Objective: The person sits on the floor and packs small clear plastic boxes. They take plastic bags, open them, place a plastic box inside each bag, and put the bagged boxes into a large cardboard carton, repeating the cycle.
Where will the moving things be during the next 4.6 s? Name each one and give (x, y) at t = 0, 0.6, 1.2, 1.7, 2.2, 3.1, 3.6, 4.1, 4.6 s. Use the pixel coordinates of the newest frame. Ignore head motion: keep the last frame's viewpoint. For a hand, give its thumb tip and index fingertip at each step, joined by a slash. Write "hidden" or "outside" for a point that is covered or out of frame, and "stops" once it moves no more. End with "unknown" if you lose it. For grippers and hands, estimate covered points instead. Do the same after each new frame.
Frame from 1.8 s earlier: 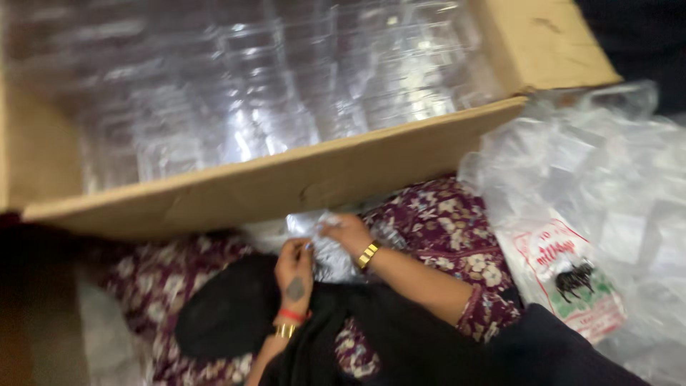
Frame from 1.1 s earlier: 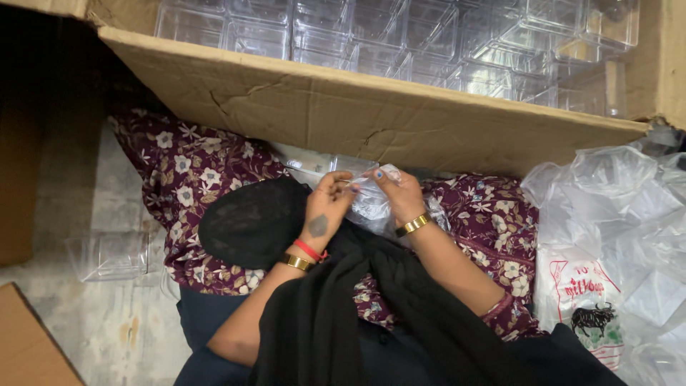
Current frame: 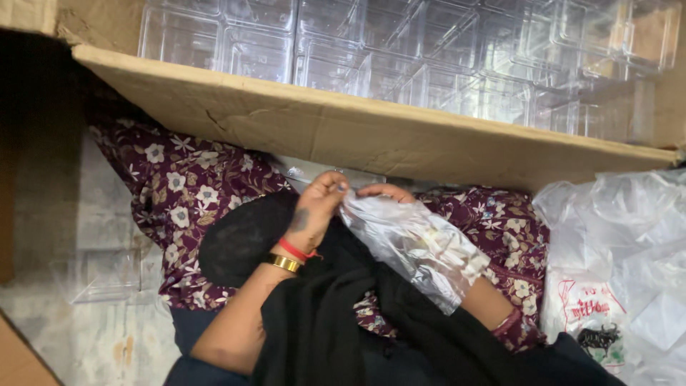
clear plastic bag: (413, 247) (422, 257) (366, 248) (401, 199) (379, 203) (360, 196) (428, 219) hidden hidden
small clear plastic box: (356, 184) (356, 184) (356, 184) (356, 184) (355, 192) (359, 196) (455, 221) hidden hidden
left hand: (344, 188)/(345, 185) (352, 189)/(353, 195) (310, 164)/(320, 175) (336, 177)/(336, 174) (323, 175)/(324, 156) (326, 164)/(331, 160) (320, 169)/(319, 167) (321, 160)/(321, 161) (343, 174)/(366, 169)
right hand: (379, 202)/(367, 191) (370, 209)/(368, 194) (378, 202)/(360, 203) (392, 179)/(394, 172) (383, 181)/(381, 161) (387, 168)/(375, 165) (459, 232)/(475, 195) (675, 267)/outside (389, 171)/(375, 168)

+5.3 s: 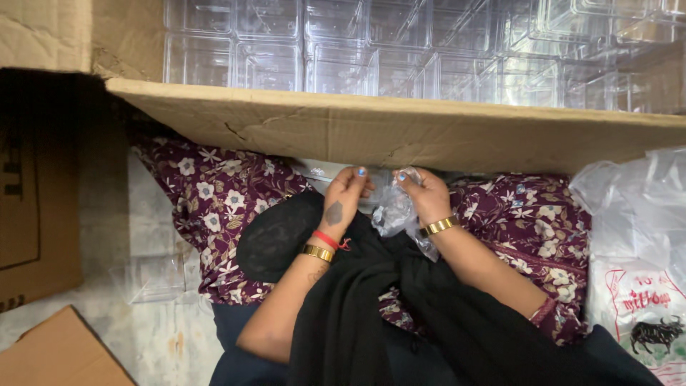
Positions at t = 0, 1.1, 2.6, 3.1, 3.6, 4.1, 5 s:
clear plastic bag: (397, 208) (370, 203) (391, 209) (423, 213) hidden hidden hidden
small clear plastic box: (364, 184) (364, 184) (379, 203) (422, 217) hidden hidden hidden
left hand: (362, 173)/(367, 177) (334, 172)/(336, 165) (352, 166)/(351, 172) (352, 157)/(358, 169) (339, 156)/(346, 164) (340, 159)/(348, 165) (536, 12)/(519, 3)
right hand: (400, 175)/(395, 174) (393, 192)/(394, 193) (400, 174)/(385, 173) (434, 212)/(449, 173) outside outside (384, 217)/(383, 199)

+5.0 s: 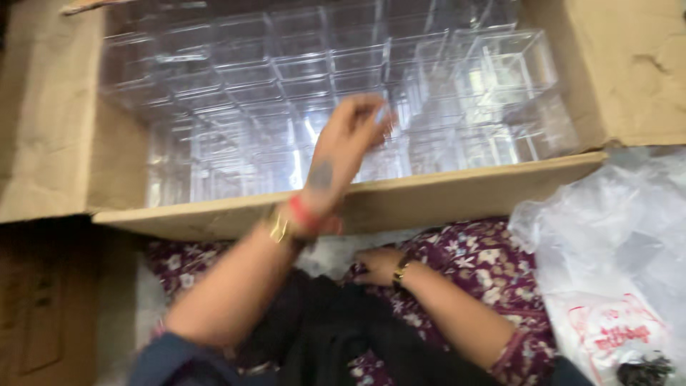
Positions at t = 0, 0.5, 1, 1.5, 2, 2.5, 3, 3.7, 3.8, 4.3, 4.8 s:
small clear plastic box: (445, 75) (455, 73) (459, 75) (425, 74) (324, 263) (344, 256) (339, 256) (347, 262) stops
left hand: (379, 117)/(379, 107) (455, 80)/(433, 91) (449, 70)/(409, 75) (381, 77)/(408, 67) (312, 269)/(307, 243) (339, 256)/(327, 235) (329, 249)/(315, 238) (479, 44)/(463, 70) (486, 49)/(473, 77) (505, 52)/(465, 74) (523, 62)/(458, 67)
right hand: (359, 282)/(358, 264) (348, 285)/(350, 266) (346, 285)/(346, 265) (356, 263)/(356, 244) (365, 230)/(354, 243) (354, 251)/(365, 258) (348, 252)/(355, 249) (357, 241)/(359, 238) (357, 239)/(358, 234) (348, 261)/(366, 260) (350, 260)/(359, 249)

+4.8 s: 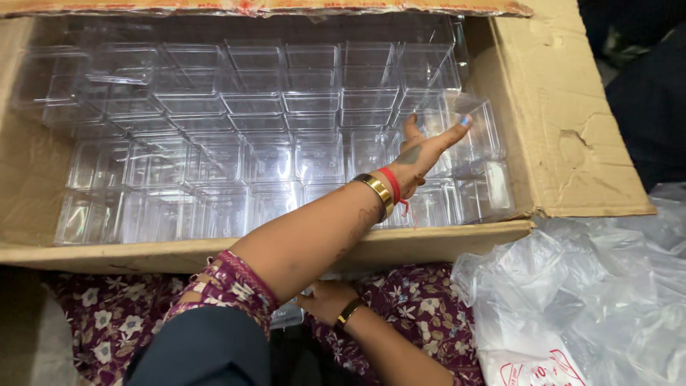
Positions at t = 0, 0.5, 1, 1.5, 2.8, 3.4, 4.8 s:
small clear plastic box: (456, 131) (441, 121) (263, 304) (282, 292) (289, 292) (289, 292) hidden
small clear plastic box: hidden hidden (91, 172) (91, 172) (101, 158) (142, 155) (263, 300)
left hand: (463, 125)/(410, 117) (406, 148)/(398, 104) (241, 333)/(236, 284) (261, 297)/(252, 270) (116, 140)/(56, 128) (155, 126)/(149, 137) (253, 296)/(246, 264)
right hand: (292, 300)/(305, 287) (306, 279)/(304, 269) (311, 268)/(309, 268) (307, 282)/(295, 274) (318, 265)/(309, 269) (317, 266)/(309, 267) (327, 282)/(290, 276)

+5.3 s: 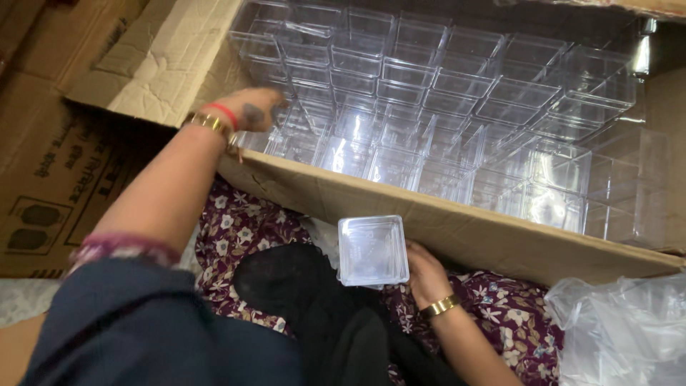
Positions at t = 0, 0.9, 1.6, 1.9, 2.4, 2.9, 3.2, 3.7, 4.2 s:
small clear plastic box: (257, 137) (282, 135) (283, 83) (284, 253) (349, 267) (336, 292) stops
left hand: (261, 124)/(289, 102) (295, 143)/(304, 126) (258, 74)/(263, 24) (280, 227)/(307, 171) (318, 225)/(307, 179) (203, 289)/(175, 268) (246, 285)/(223, 260) stops
right hand: (407, 249)/(396, 240) (405, 255)/(395, 246) (405, 244)/(397, 244) (439, 248)/(414, 233) (431, 300)/(411, 245) outside outside outside outside

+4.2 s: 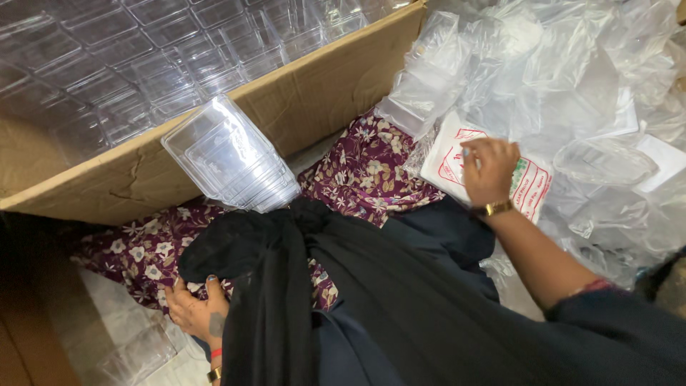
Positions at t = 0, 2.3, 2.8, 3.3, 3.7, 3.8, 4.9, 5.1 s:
printed packet of milk bags: (488, 172) (468, 161) (479, 163) (597, 65) (469, 188) (469, 188) (467, 195) (457, 182)
left hand: (213, 280)/(180, 280) (209, 273)/(175, 277) (219, 276)/(187, 280) (221, 274)/(187, 276) (249, 264)/(228, 248) (298, 254)/(286, 232) (435, 191)/(434, 142) (441, 194)/(439, 159)
right hand: (463, 155)/(461, 150) (478, 138)/(480, 121) (545, 104)/(544, 83) outside (502, 102)/(496, 104) (475, 105)/(472, 105) (448, 150)/(447, 152) (471, 136)/(468, 138)

